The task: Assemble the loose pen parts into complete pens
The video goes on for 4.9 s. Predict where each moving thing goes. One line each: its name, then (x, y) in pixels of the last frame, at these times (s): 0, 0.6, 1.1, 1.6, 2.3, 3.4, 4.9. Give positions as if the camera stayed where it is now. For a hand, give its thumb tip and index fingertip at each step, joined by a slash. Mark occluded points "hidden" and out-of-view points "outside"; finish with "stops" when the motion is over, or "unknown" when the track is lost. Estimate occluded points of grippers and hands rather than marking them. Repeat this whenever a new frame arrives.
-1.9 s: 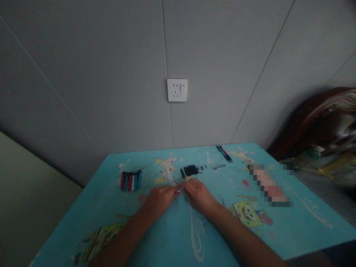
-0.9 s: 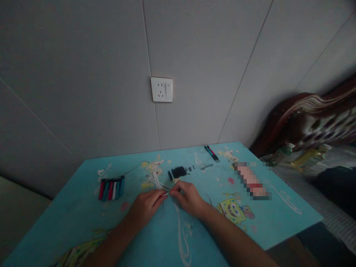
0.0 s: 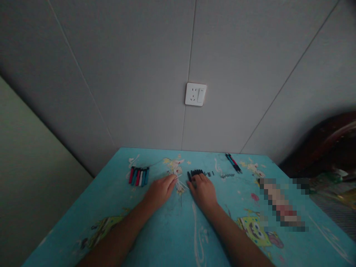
white ink refill: (178, 176) (179, 180) (181, 180) (183, 188) hidden hidden (182, 186)
black pen grip section: (189, 176) (191, 179) (193, 179) (188, 186) (184, 186) (183, 190) (199, 186)
left hand: (175, 182)/(178, 179) (177, 184)/(178, 183) (177, 185)/(179, 183) (181, 192)/(183, 189) (180, 190)/(183, 186) (182, 194)/(182, 191) (179, 189)/(176, 192)
right hand: (190, 182)/(193, 181) (200, 183)/(198, 181) (201, 182)/(199, 180) (197, 188)/(193, 186) (209, 180)/(208, 179) (191, 191)/(185, 188) (204, 183)/(199, 182)

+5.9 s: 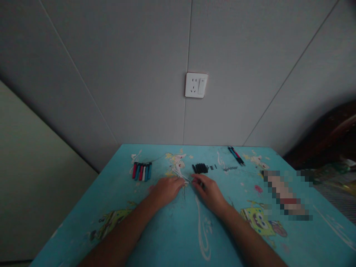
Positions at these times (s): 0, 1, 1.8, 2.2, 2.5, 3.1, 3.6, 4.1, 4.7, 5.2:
black pen grip section: (200, 182) (198, 180) (188, 185) (186, 182) (189, 184) (186, 178) (186, 181) (188, 182) (189, 184) (189, 186)
small silver pen tip: hidden hidden hidden hidden hidden (197, 178) (196, 180) (194, 182) (192, 184) hidden
left hand: (183, 185)/(183, 186) (182, 185)/(183, 185) (187, 190)/(188, 186) (185, 188)/(185, 183) (185, 187)/(186, 186) (186, 186)/(185, 181) (186, 185)/(185, 181) (187, 187)/(187, 180) (184, 188)/(186, 184) (184, 191)/(188, 185)
right hand: (196, 184)/(191, 176) (198, 183)/(197, 180) (193, 187)/(192, 188) (209, 174)/(206, 169) (227, 170)/(226, 166) (202, 179)/(199, 178) (199, 181)/(197, 179) (197, 182)/(195, 182) (194, 187)/(192, 186) (195, 189)/(195, 188)

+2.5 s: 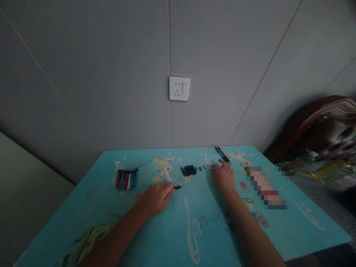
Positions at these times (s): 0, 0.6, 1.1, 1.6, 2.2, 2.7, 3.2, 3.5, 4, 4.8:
black pen grip section: (177, 188) (174, 182) (175, 184) (176, 186) (177, 188) (177, 190) (177, 189) (178, 190) (178, 190) (167, 198)
small silver pen tip: hidden (185, 181) (183, 183) (181, 185) (180, 188) hidden hidden hidden hidden (169, 207)
left hand: (173, 192)/(174, 190) (174, 190)/(173, 185) (174, 190)/(173, 186) (175, 192)/(175, 184) (173, 193)/(175, 188) (173, 195)/(177, 189) (174, 193)/(178, 186) (173, 194)/(177, 186) (173, 194)/(177, 187) (159, 171)/(157, 167)
right hand: (214, 170)/(213, 166) (189, 182)/(187, 180) (187, 184)/(185, 182) (185, 185)/(183, 185) (182, 191)/(180, 190) (183, 192)/(183, 191) (183, 191)/(182, 191) (184, 187)/(184, 195) (183, 189)/(184, 195) (175, 203)/(180, 209)

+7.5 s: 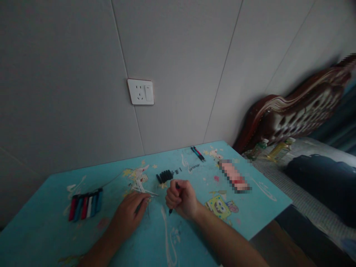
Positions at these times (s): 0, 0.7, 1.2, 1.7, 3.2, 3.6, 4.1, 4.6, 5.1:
red pen barrel: (176, 190) (166, 187) (181, 161) (201, 150) (197, 152) stops
black pen grip section: (171, 211) (165, 205) hidden hidden hidden hidden hidden hidden hidden
blue pen barrel: hidden hidden hidden hidden (110, 188) (115, 185) (124, 197) (139, 193) (138, 188)
white ink refill: hidden hidden (150, 194) (150, 194) (152, 194) (152, 195) (154, 194) (156, 188) (158, 186)
left hand: (147, 202)/(150, 198) (155, 212)/(158, 206) (156, 210)/(158, 215) (156, 208)/(154, 213) (112, 193)/(108, 190) (116, 188)/(115, 188) (126, 198)/(126, 192) (133, 188)/(127, 186) (133, 187)/(132, 187)
right hand: (179, 179)/(178, 193) (172, 180)/(165, 179) (183, 166)/(180, 164) (204, 152)/(204, 153) (164, 193)/(165, 196) (162, 197)/(160, 197) (165, 192)/(165, 195) (169, 185)/(164, 187) (170, 184)/(165, 186)

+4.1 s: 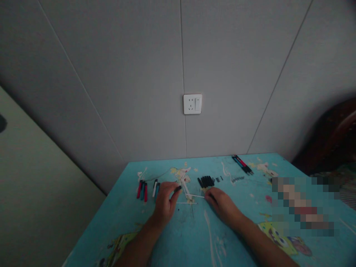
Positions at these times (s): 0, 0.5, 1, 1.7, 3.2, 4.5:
blue pen barrel: (176, 191) (186, 190) (185, 186) (185, 184) (198, 198) hidden
white ink refill: (197, 196) (200, 190) (201, 188) (202, 187) (203, 199) (200, 195)
left hand: (177, 192)/(177, 186) (182, 185)/(177, 182) (182, 184)/(180, 183) (180, 183)/(178, 182) (193, 206)/(203, 197) (190, 203)/(198, 195)
right hand: (208, 197)/(207, 200) (212, 191)/(207, 191) (213, 190)/(208, 190) (214, 190)/(208, 190) (207, 201)/(205, 195) (219, 184)/(218, 184)

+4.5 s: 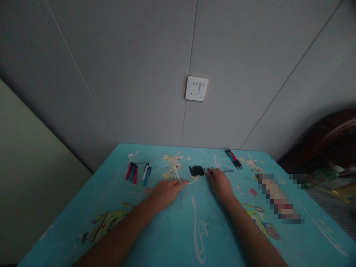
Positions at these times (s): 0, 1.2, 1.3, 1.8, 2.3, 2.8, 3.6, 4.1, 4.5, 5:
white ink refill: (190, 182) (191, 182) (191, 182) (190, 180) (185, 173) (183, 170) (189, 181) hidden hidden hidden
black pen grip section: hidden (191, 171) (191, 171) (191, 171) (192, 170) (193, 171) (192, 185) (197, 193) (196, 193) (193, 195)
left hand: (179, 189)/(188, 182) (180, 189)/(188, 183) (179, 189)/(188, 183) (180, 187)/(187, 181) (178, 181)/(185, 174) (176, 178)/(183, 172) (181, 187)/(188, 181) (185, 200)/(194, 195) (186, 203)/(193, 197) (185, 203)/(192, 199)
right hand: (210, 174)/(208, 174) (202, 182)/(198, 182) (202, 182)/(198, 182) (199, 181)/(195, 174) (192, 176)/(192, 173) (194, 174)/(193, 173) (198, 187)/(193, 185) (194, 196)/(191, 192) (194, 195)/(191, 192) (198, 183)/(193, 178)

